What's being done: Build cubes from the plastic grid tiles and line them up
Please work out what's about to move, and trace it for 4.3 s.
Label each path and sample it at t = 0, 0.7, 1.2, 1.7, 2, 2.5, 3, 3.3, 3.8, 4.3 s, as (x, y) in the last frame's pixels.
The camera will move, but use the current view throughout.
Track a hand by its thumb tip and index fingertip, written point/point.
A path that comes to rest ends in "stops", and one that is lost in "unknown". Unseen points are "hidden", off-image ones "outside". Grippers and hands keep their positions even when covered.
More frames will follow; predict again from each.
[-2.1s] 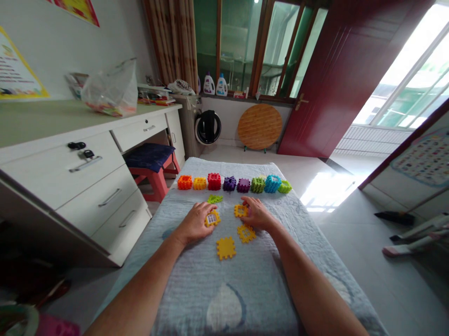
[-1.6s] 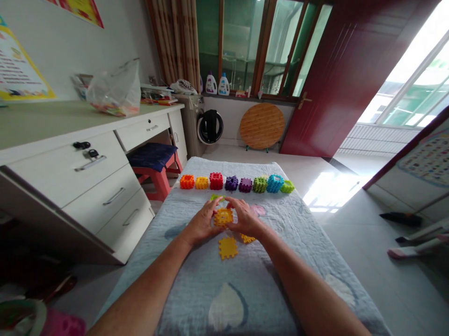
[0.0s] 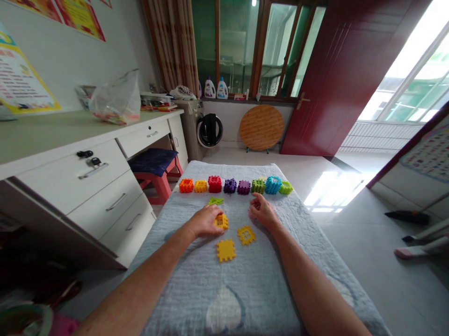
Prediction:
yellow window tile: (221, 222) (204, 199) (202, 182) hidden hidden hidden hidden hidden hidden hidden
yellow frame tile: (221, 219) (204, 196) (202, 180) hidden hidden hidden hidden hidden hidden hidden
solid yellow tile: (226, 250) (226, 250) (226, 250) (226, 250) (226, 250) (225, 241) (221, 231) (246, 228) (244, 223) (223, 230)
yellow cut-out tile: (246, 235) (246, 235) (246, 235) (246, 235) (246, 235) (246, 235) (251, 236) (248, 228) (245, 224) (224, 231)
left hand: (222, 233)/(224, 219) (206, 206)/(206, 196) (200, 186)/(203, 180) (202, 186)/(206, 174) (220, 226)/(221, 219) (227, 251)/(229, 234) (254, 247)/(250, 238) (246, 222)/(250, 222) (248, 233)/(243, 221) (227, 238)/(224, 225)

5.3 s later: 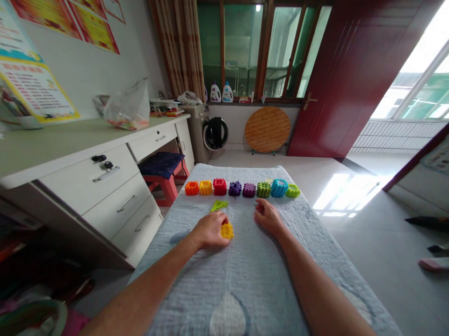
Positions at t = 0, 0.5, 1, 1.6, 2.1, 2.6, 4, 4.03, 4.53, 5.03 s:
solid yellow tile: (227, 231) (202, 180) (206, 182) hidden hidden hidden hidden hidden hidden hidden
yellow cut-out tile: (227, 232) (203, 182) (207, 184) hidden hidden hidden hidden hidden hidden hidden
lime green triangular tiles: (219, 205) (219, 205) (219, 205) (221, 203) (220, 200) (238, 211) (232, 210) (233, 209) (303, 177) (293, 188)
left hand: (226, 239)/(226, 227) (202, 187)/(203, 178) (204, 187)/(207, 181) (219, 205)/(220, 201) (219, 207)/(223, 203) (239, 215)/(237, 209) (234, 210)/(232, 211) (234, 210)/(232, 212) (236, 217)/(235, 212) (238, 222)/(237, 215)
right hand: (259, 214)/(255, 203) (258, 214)/(255, 202) (258, 213)/(255, 202) (258, 214)/(255, 202) (258, 212)/(255, 202) (242, 213)/(243, 214) (237, 220)/(241, 222) (237, 220)/(241, 222) (301, 184)/(303, 187) (293, 191)/(296, 193)

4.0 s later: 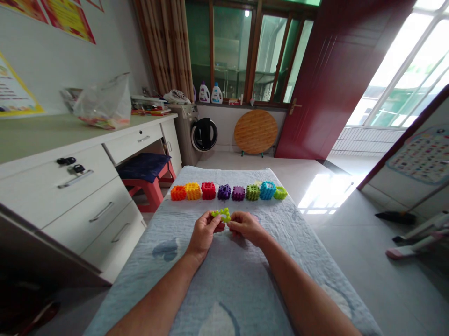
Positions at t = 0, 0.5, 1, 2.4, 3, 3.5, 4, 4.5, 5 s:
lime green triangular tiles: (222, 215) (290, 180) (281, 191) hidden hidden hidden hidden hidden hidden
stack of orange tiles: (178, 193) (178, 193) (178, 193) (178, 193) (178, 193) (178, 193) (179, 192) (177, 199) (184, 205)
stack of yellow tiles: (192, 190) (192, 190) (192, 190) (192, 190) (192, 190) (192, 190) (193, 189) (191, 201) (206, 209)
left hand: (223, 216)/(221, 217) (225, 223)/(224, 217) (227, 227)/(226, 220) (220, 225)/(220, 222) (216, 225)/(217, 222) (189, 177)/(188, 181) (199, 176)/(192, 184) (198, 196)/(194, 198) (212, 232)/(215, 221)
right hand: (226, 225)/(230, 227) (288, 187)/(290, 190) (280, 193)/(283, 195) (267, 210)/(268, 210) (263, 215)/(262, 215) stops

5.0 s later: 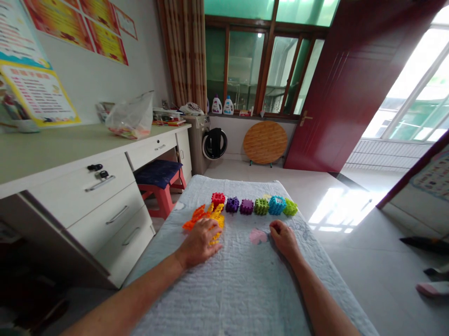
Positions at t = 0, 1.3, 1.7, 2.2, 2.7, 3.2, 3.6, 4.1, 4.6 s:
stack of orange tiles: (196, 217) (200, 222) (216, 235) (234, 245) stops
stack of yellow tiles: (215, 222) (220, 221) (232, 225) (248, 224) (248, 224) (248, 224) (248, 224) hidden hidden
stack of red tiles: (218, 200) (218, 200) (218, 200) (220, 199) (227, 215) (250, 229) stops
stack of dark purple tiles: (232, 204) (232, 204) (232, 204) (232, 204) (232, 204) (239, 202) (240, 206) (247, 277) (247, 277)
stack of violet tiles: (246, 206) (246, 206) (246, 206) (246, 206) (246, 206) (249, 205) (249, 209) (251, 222) (251, 222)
left hand: (221, 246)/(223, 234) (206, 206)/(205, 203) (224, 243)/(227, 227) (226, 196)/(220, 184) (219, 220)/(226, 207) (246, 204)/(241, 192) (239, 218)/(242, 209) (268, 202)/(264, 194) (257, 218)/(262, 207)

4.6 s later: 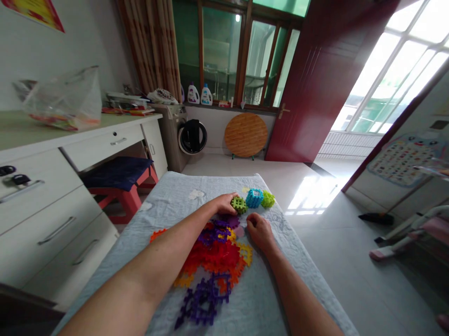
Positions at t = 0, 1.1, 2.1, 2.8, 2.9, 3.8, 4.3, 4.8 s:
stack of violet tiles: (227, 223) (227, 231) (205, 229) (190, 250) (196, 253) hidden hidden hidden
stack of green tiles: (239, 204) (252, 267) stops
stack of light blue tiles: (254, 198) (254, 198) (252, 200) (243, 211) (242, 212) (211, 246) (229, 281) (229, 281)
pile of multicoloured tiles: hidden (221, 265) (212, 266) stops
left hand: (234, 216)/(239, 204) (245, 217)/(246, 206) (197, 284)/(221, 256) (170, 308)/(170, 250) (171, 311)/(174, 251) (198, 289)/(183, 237) (193, 275)/(195, 252) (190, 273)/(194, 252)
right hand: (250, 223)/(246, 223) (255, 219)/(252, 218) (250, 191)/(249, 193) (237, 222)/(244, 198) (237, 222)/(245, 201) (211, 239)/(212, 209) (261, 201)/(268, 192) (262, 204)/(267, 190)

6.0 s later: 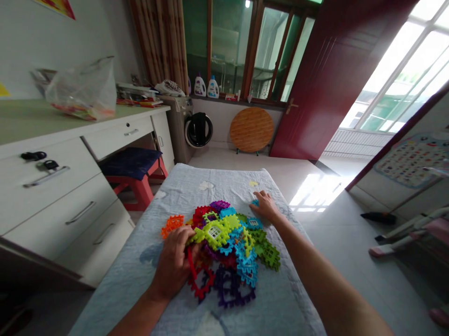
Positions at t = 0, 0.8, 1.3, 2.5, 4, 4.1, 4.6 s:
stack of light blue tiles: (243, 255) (243, 255) (253, 266) hidden hidden hidden hidden
stack of lime green tiles: (216, 231) (214, 246) (219, 243) hidden hidden hidden hidden
pile of multicoloured tiles: (221, 247) (220, 252) (223, 247) (224, 247) (222, 251) (221, 251) (211, 255)
left hand: (198, 244)/(197, 235) (212, 289)/(204, 233) (223, 273)/(214, 222) (222, 261)/(201, 217) (228, 279)/(214, 231) (225, 271)/(212, 226) (196, 258)/(185, 222)
right hand: (251, 206)/(253, 195) (230, 230)/(235, 207) (228, 248)/(228, 205) (207, 213)/(206, 205) (231, 247)/(234, 216) (228, 243)/(231, 214) (216, 206)/(212, 200)

